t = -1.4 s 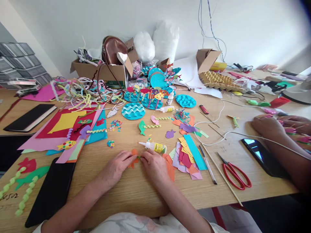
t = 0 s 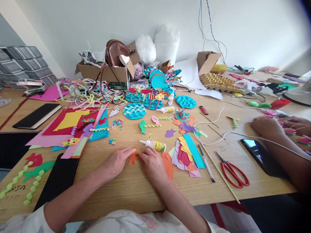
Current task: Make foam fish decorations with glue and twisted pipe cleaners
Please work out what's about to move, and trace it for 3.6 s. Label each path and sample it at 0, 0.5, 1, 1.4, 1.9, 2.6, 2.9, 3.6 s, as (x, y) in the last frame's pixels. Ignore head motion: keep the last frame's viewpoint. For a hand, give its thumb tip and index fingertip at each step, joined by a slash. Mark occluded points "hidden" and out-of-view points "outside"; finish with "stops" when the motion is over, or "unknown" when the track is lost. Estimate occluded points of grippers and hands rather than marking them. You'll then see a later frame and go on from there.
left hand: (125, 156)/(138, 153) (132, 158)/(139, 157) (131, 157)/(138, 156) (130, 157)/(139, 157) (133, 158)/(137, 158) (129, 146)/(136, 144) (132, 147)/(136, 148) (134, 150)/(134, 152)

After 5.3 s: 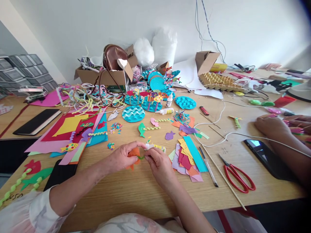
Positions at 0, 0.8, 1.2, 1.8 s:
orange foam fish: (134, 155) (138, 145) (129, 148) (116, 144)
green twisted pipe cleaner: (141, 157) (144, 149) (139, 153) (133, 163)
left hand: (135, 159)/(145, 149) (126, 148)/(124, 148) (139, 160)/(143, 157) (127, 151)/(132, 153)
right hand: (146, 155)/(144, 159) (152, 152)/(148, 153) (143, 161)/(138, 161) (143, 163)/(138, 166)

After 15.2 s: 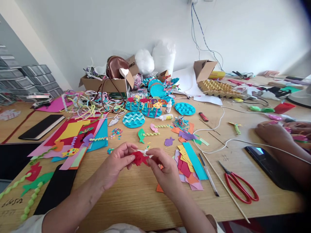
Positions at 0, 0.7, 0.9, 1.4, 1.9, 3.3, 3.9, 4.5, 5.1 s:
small red foam fish: (139, 159) (133, 169) (130, 170) (130, 168) (133, 167) stops
glue bottle with yellow label: (145, 152) (145, 152) (145, 152) (152, 152) (155, 157) (138, 161) (133, 164) (133, 162) (140, 160)
left hand: (138, 156)/(137, 150) (130, 169)/(131, 167) (128, 171)/(129, 170) (126, 169)/(130, 173) (130, 171)/(130, 172) (132, 179)/(136, 176) (130, 181)/(136, 177) stops
right hand: (149, 159)/(145, 158) (136, 166)/(139, 169) (146, 163)/(145, 162) (156, 157)/(156, 150) (155, 162)/(162, 156) (139, 165)/(144, 163) (136, 165)/(142, 167) (133, 166)/(139, 164) (140, 165)/(145, 157)

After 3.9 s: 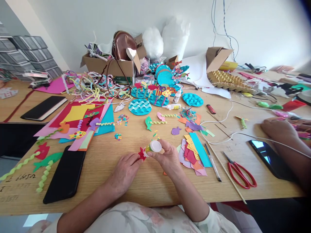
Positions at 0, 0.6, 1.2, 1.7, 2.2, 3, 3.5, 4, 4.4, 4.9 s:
right hand: (147, 150)/(153, 152) (144, 151)/(150, 150) (151, 150)/(155, 144) (145, 152)/(150, 145) (145, 153)/(150, 146) (146, 152)/(150, 146) (146, 151)/(149, 144) (146, 150)/(151, 145) (145, 150)/(152, 148) (143, 148)/(152, 150)

